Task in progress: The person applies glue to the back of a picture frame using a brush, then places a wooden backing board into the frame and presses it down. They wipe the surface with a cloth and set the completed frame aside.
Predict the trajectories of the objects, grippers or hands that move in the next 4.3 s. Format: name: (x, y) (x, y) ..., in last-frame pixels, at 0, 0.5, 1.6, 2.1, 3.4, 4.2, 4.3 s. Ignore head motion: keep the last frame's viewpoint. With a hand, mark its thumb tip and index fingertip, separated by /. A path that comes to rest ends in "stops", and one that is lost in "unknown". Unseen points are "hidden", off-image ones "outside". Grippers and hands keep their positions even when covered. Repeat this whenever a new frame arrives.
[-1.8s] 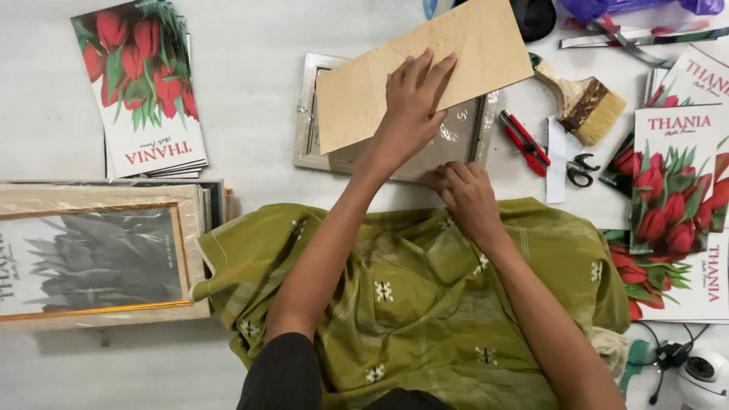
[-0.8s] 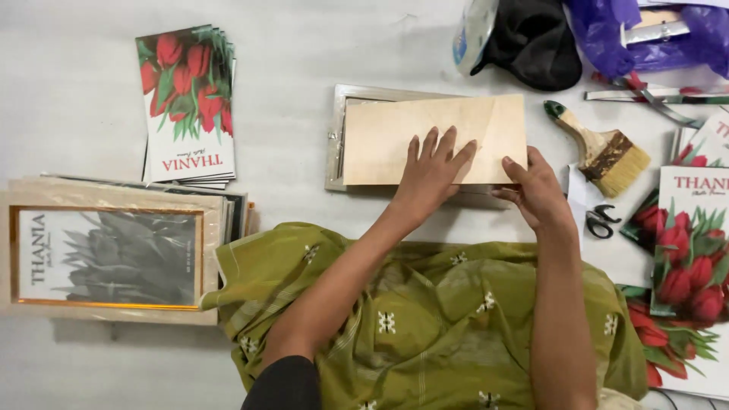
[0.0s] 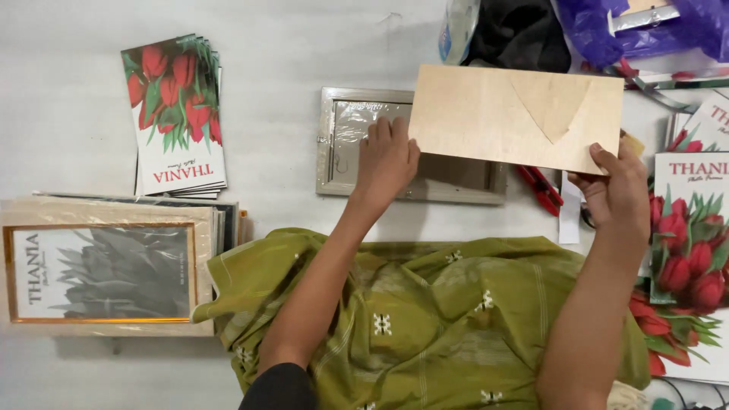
wooden backing board: (516, 120) (496, 122) (419, 144) (422, 146) (416, 148) stops
left hand: (411, 142)/(401, 132) (370, 149)/(372, 103) (341, 156)/(339, 147) (340, 144)/(334, 127) (367, 161)/(340, 122) (391, 174)/(382, 129) (389, 174)/(383, 130)
right hand: (599, 151)/(597, 132) (582, 149)/(579, 139) (492, 160)/(491, 159) (493, 162)/(494, 160) (459, 174)/(481, 152) (443, 167)/(443, 148) (451, 165)/(447, 150)

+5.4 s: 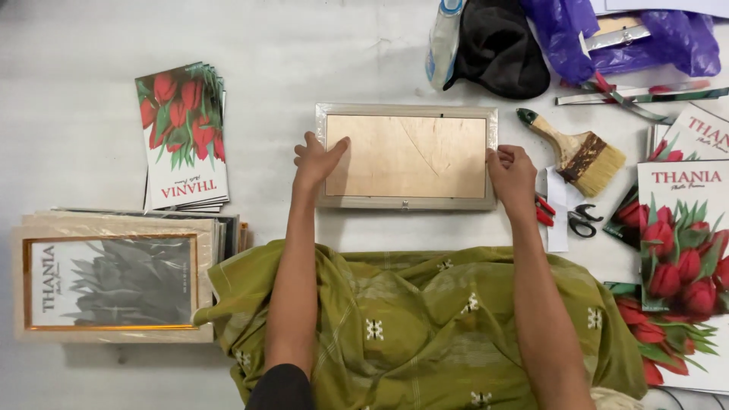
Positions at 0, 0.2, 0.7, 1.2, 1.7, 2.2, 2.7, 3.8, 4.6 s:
wooden backing board: (406, 156) (408, 153) (440, 129) (416, 159) (422, 141) (405, 164) stops
black picture frame with gray back: (406, 157) (408, 154) (441, 125) (416, 160) (422, 140) (408, 156) (405, 166) stops
clear spray bottle: (443, 43) (443, 43) (443, 43) (443, 43) (443, 43) (443, 43) (449, 35) (448, 94) (386, 34)
black cloth: (501, 48) (501, 48) (501, 48) (501, 48) (501, 48) (501, 48) (501, 48) (501, 48) (494, 33)
left hand: (349, 139)/(309, 138) (335, 138)/(321, 136) (345, 116)/(335, 111) (340, 141)/(322, 137) (334, 112)/(323, 105) (339, 143)/(317, 137) (327, 125)/(310, 114) (309, 111)/(297, 98) (319, 102)/(308, 96)
right hand: (485, 153)/(498, 151) (485, 152)/(498, 150) (516, 132)/(528, 131) (502, 146)/(511, 143) (505, 136)/(513, 131) (463, 103)/(492, 82) outside (442, 56)/(457, 39) (461, 69)/(474, 55)

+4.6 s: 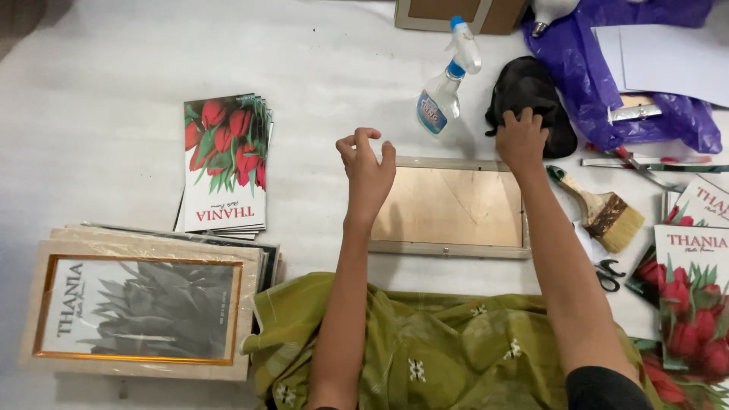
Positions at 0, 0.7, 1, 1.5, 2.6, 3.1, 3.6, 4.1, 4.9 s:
black cloth: (533, 102) (480, 226) (484, 244) (502, 247) (489, 212) (430, 223) (405, 208) (475, 226) (478, 218)
left hand: (389, 145)/(379, 137) (392, 155)/(383, 146) (364, 220)/(351, 220) (322, 239)/(315, 227) (377, 201)/(366, 180) (463, 236)/(462, 199) (421, 199)/(406, 167) (498, 239)/(515, 214) (486, 230)/(502, 205)
right hand: (496, 129)/(509, 118) (476, 248)/(476, 227) (510, 250)/(517, 232) (500, 241)/(512, 223) (471, 191)/(480, 170) (506, 219)/(518, 199) (520, 215)/(522, 206) (536, 211)/(531, 219) (537, 204)/(530, 210)

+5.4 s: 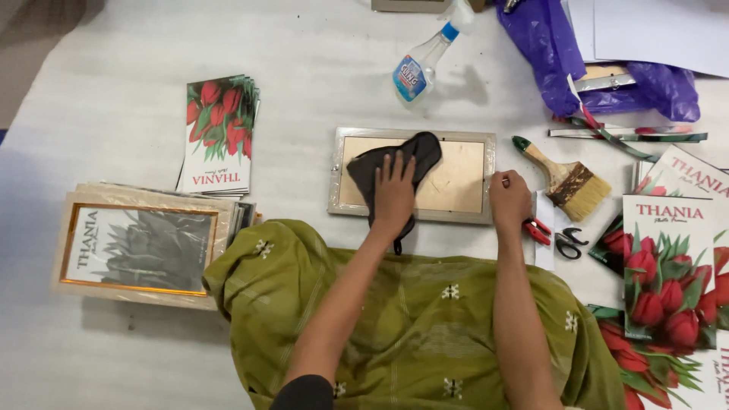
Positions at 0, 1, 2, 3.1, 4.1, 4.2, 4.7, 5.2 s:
black cloth: (390, 177) (378, 183) (376, 196) (396, 210) (400, 179) (447, 162) (383, 174) (415, 187)
left hand: (409, 187)/(413, 158) (396, 196)/(384, 162) (393, 214)/(382, 172) (410, 205)/(416, 175) (356, 170)/(353, 151) (353, 170)/(353, 151) (336, 151)/(340, 131) (333, 153)/(340, 125)
right hand: (498, 176)/(498, 183) (479, 181)/(501, 175) (473, 198)/(494, 197) (421, 204)/(437, 173) (407, 185)/(408, 170) (458, 168)/(462, 153) (364, 181)/(359, 159) (422, 191)/(416, 177)

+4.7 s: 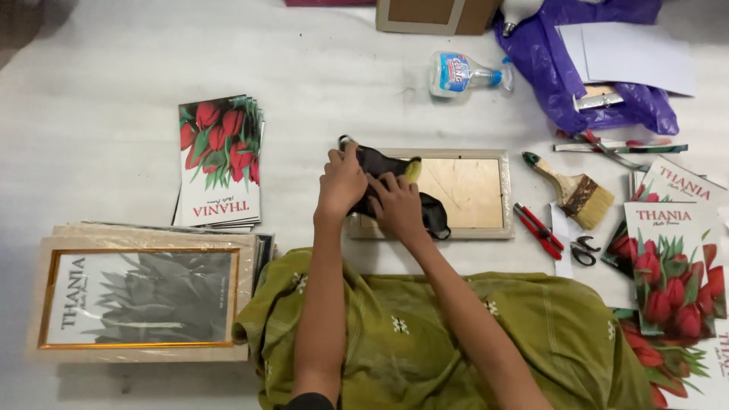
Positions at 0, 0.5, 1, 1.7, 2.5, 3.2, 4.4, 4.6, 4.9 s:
wooden backing board: (435, 190) (435, 190) (435, 190) (435, 190) (435, 190) (435, 190) (435, 190) (435, 190) (461, 195)
black cloth: (393, 191) (423, 202) (407, 192) (422, 191) (427, 218) (417, 226) (566, 129) (529, 134) (529, 134)
left hand: (354, 171)/(354, 148) (352, 172)/(357, 143) (369, 163)/(371, 148) (360, 142)/(360, 134) (369, 155)/(369, 143) (378, 167)/(370, 158) (361, 186)/(337, 171) (360, 186)/(332, 179) (365, 176)/(332, 179)
right hand: (373, 198)/(368, 176) (431, 207)/(424, 193) (383, 202)/(396, 180) (407, 192)/(418, 178) (422, 234)/(419, 213) (413, 241)/(409, 221) (564, 148)/(592, 139) (509, 184)/(520, 182) (479, 194)/(502, 191)

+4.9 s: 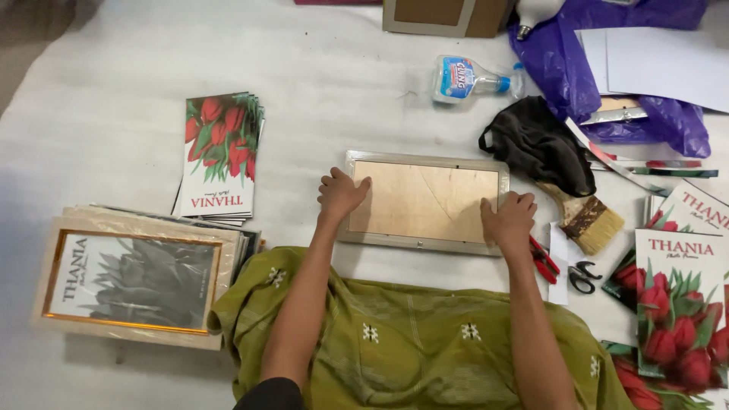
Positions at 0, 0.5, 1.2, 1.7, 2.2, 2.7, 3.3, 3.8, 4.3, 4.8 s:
wooden backing board: (423, 202) (414, 191) (346, 199) (369, 186) hidden hidden hidden hidden hidden hidden
black picture frame with gray back: (423, 203) (428, 188) (400, 180) (420, 161) (370, 178) (348, 162) (349, 144) (327, 100) (342, 83) (324, 89)
left hand: (369, 177)/(338, 179) (360, 157)/(347, 150) (324, 137)/(312, 132) (328, 135)/(307, 116) (287, 145)/(305, 135) (293, 143)/(292, 145) (289, 147)/(284, 143) (260, 133)/(266, 140) (254, 137)/(248, 141) (255, 131)/(249, 130)
right hand: (482, 203)/(507, 201) (511, 185)/(526, 188) (488, 199)/(496, 168) (518, 211)/(526, 176) (454, 234)/(443, 237) (425, 215)/(423, 213) (469, 176)/(441, 175) (421, 115)/(428, 118) (404, 84)/(416, 84) (385, 98)/(394, 79)

